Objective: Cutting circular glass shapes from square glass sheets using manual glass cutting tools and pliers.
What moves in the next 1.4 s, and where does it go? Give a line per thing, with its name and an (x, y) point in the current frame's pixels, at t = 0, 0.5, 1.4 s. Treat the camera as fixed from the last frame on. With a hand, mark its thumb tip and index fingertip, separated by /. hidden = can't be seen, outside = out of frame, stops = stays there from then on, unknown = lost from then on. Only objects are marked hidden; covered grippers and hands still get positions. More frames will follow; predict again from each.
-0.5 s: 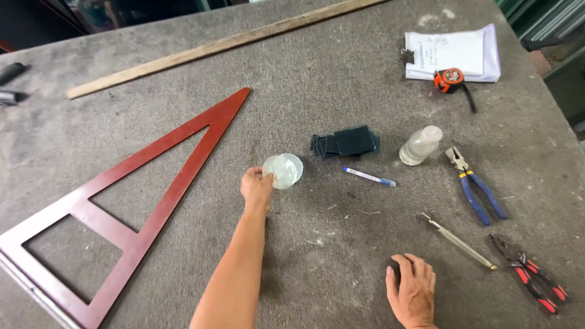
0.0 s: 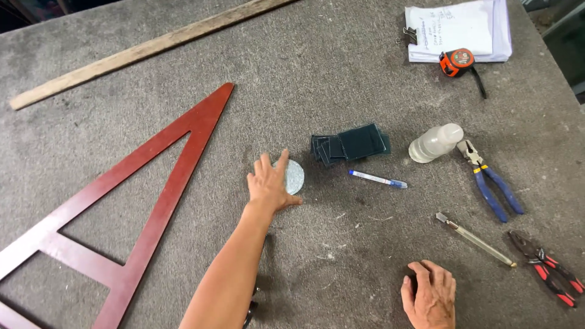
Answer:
stack of round clear glass discs: (289, 177) (291, 176) (265, 176)
left hand: (300, 203)/(284, 151) (300, 197)/(285, 160) (279, 195)/(248, 161)

